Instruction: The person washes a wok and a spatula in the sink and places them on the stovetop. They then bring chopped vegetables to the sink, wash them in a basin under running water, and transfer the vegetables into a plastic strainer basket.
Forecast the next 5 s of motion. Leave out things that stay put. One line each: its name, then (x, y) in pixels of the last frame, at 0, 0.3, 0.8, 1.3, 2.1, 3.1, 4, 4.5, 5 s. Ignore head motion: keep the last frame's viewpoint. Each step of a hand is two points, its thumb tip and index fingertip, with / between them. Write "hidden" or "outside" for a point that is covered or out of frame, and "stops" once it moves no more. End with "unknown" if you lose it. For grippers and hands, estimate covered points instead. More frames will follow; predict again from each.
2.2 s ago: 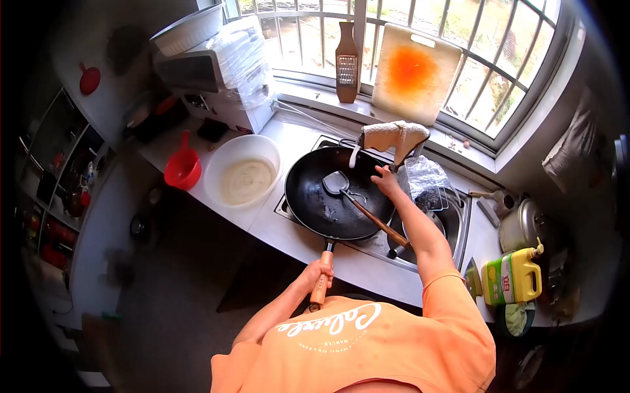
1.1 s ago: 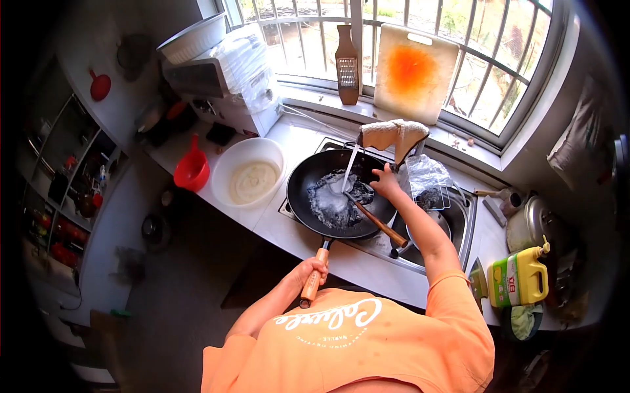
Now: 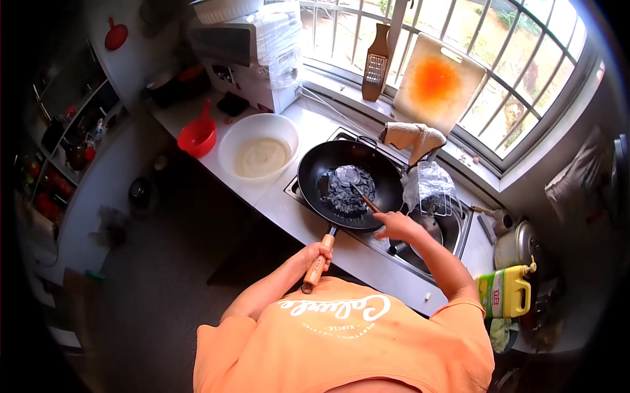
black wok with wooden handle: (350, 186) (348, 185) (343, 185) (346, 184) (351, 183) (355, 182) (375, 168) (402, 172) (396, 184)
metal spatula with wooden handle: (369, 202) (381, 207) (372, 188) (381, 217) (398, 213) (381, 201) (386, 234) (393, 247) (381, 246)
left hand: (329, 255)/(329, 254) (329, 254)/(329, 254) (330, 254)/(330, 253) (330, 254)/(330, 254) (330, 255)/(330, 252) (321, 251)/(318, 247) (306, 231)/(302, 224) (312, 225)/(309, 215) (308, 240)/(305, 227)
right hand: (378, 235)/(376, 214) (412, 222)/(410, 219) (399, 210)/(394, 203) (422, 218)/(412, 213) (438, 218)/(427, 211) (409, 221)/(401, 215) (416, 267)/(411, 257) (423, 284)/(419, 272) (406, 317)/(406, 309)

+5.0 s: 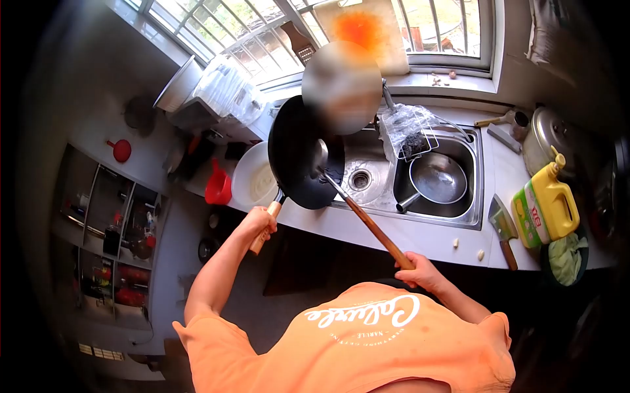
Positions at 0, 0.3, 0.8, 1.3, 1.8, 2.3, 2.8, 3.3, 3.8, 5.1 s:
black wok with wooden handle: (305, 153) (292, 175) (236, 243) outside hidden hidden hidden hidden hidden hidden
metal spatula with wooden handle: (358, 210) (278, 195) (225, 225) (188, 310) hidden hidden hidden hidden hidden hidden
left hand: (275, 227)/(273, 219) (273, 243)/(271, 238) (235, 287)/(241, 277) (224, 358)/(240, 354) outside unknown
right hand: (397, 276)/(398, 266) (308, 273)/(307, 262) (226, 292)/(223, 283) (228, 361)/(222, 357) outside unknown

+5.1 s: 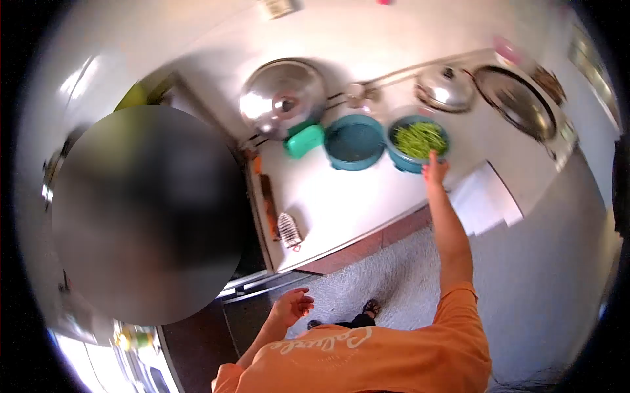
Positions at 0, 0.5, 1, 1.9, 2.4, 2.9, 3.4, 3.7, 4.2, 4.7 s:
clear bluish plastic bowl: (417, 140) (420, 137) (365, 242) outside outside outside outside outside outside hidden
chopped green vegetable stems: (419, 140) (424, 131) (371, 236) outside outside outside outside outside outside hidden
left hand: (298, 292)/(305, 290) (262, 327)/(266, 324) (254, 371)/(257, 369) outside outside outside unknown
right hand: (434, 151)/(437, 158) (437, 148)/(442, 140) (442, 141)/(440, 139) outside outside outside outside outside unknown

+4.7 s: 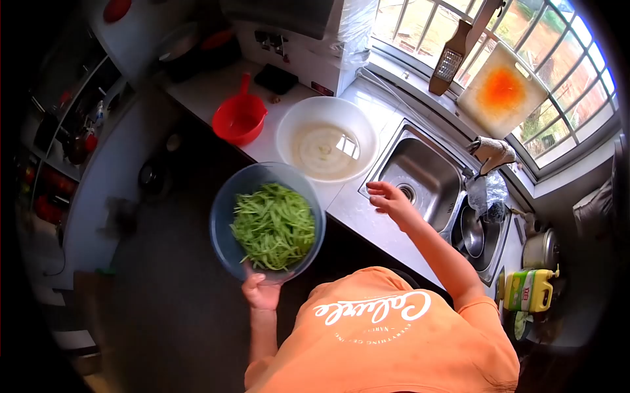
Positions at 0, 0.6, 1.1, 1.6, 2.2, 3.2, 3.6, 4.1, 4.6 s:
clear bluish plastic bowl: (268, 224) (250, 219) (290, 178) (310, 179) (309, 181) (423, 157) (427, 190) (447, 178) (428, 176)
white plastic basin: (327, 140) (341, 143) (408, 168) (410, 181) (411, 142) (401, 191) (397, 192) (395, 201) (395, 196)
chopped green vegetable stems: (273, 226) (253, 224) (277, 183) (288, 187) (269, 181) (376, 149) (391, 204) (388, 209) (385, 205)
left hand: (260, 278)/(255, 246) (245, 274)/(241, 243) (271, 229)/(275, 202) (287, 232)/(293, 206) (283, 235)/(295, 210) (380, 166)/(380, 135) (392, 172)/(407, 164) (403, 161)/(418, 147) (380, 154)/(390, 133)
right hand: (370, 198)/(369, 188) (362, 180)/(358, 180) (428, 207)/(424, 208) (428, 221)/(422, 221) (409, 193)/(399, 187) (427, 230)/(418, 223) (421, 231)/(413, 227) stops

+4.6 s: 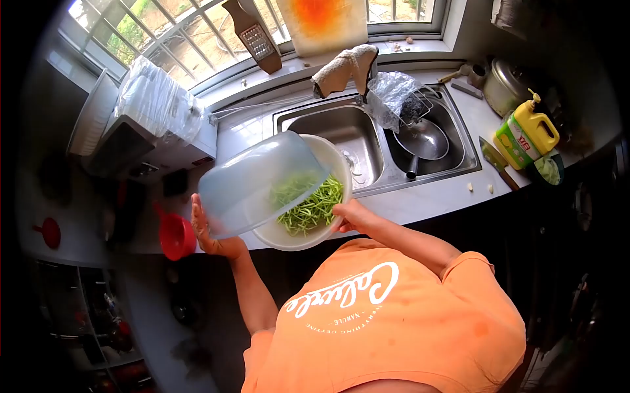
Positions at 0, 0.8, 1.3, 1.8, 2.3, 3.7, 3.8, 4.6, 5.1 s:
clear bluish plastic bowl: (263, 185) (219, 203) (214, 225) (206, 225) (191, 237) (274, 178) (295, 159) (321, 141) (311, 145)
white plastic basin: (300, 194) (275, 200) (275, 200) (275, 200) (275, 200) (338, 158) stops
chopped green vegetable stems: (307, 201) (281, 203) (281, 203) (281, 203) (281, 203) (336, 163) stops
left hand: (203, 221)/(195, 201) (236, 248)/(215, 242) (241, 263)/(221, 260) (230, 266)/(213, 260) (222, 277)/(210, 268) (276, 226)/(257, 218) (290, 200)/(267, 195) (319, 174)/(299, 170) (305, 182)/(289, 177)
right hand: (334, 210)/(329, 208) (336, 193)/(333, 193) (354, 178)/(356, 176) (348, 171)/(349, 172) (306, 167)/(308, 152) (361, 164)/(363, 157) (358, 145)/(361, 132) (348, 135)/(346, 125) (360, 136)/(361, 126)

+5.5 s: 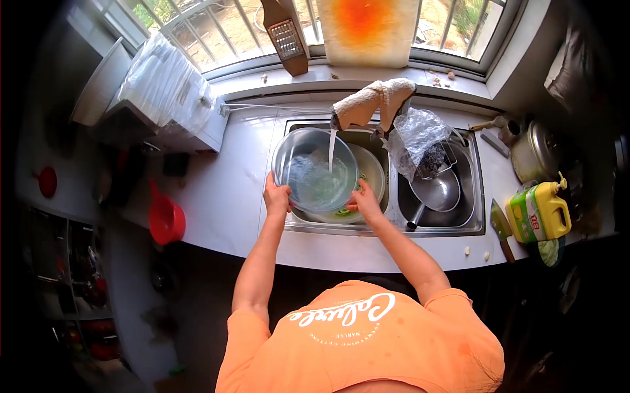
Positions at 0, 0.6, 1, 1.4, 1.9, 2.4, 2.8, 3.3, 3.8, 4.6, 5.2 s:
clear bluish plastic bowl: (315, 170) (315, 178) (287, 186) (279, 193) (259, 192) hidden hidden hidden hidden hidden hidden
left hand: (288, 189)/(277, 170) (321, 165)/(312, 142) (254, 187)/(243, 174) (234, 205)/(240, 196) (277, 220)/(281, 213) (338, 240)/(344, 234) (335, 245)/(341, 241) (347, 276)/(349, 271) (479, 356)/(478, 357) outside/(488, 392) outside
right hand: (351, 192)/(357, 181) (326, 217)/(326, 219) (343, 169)/(349, 156) (361, 143)/(374, 131) (371, 211)/(367, 200) (418, 252)/(420, 239) (445, 339)/(448, 331) outside unknown

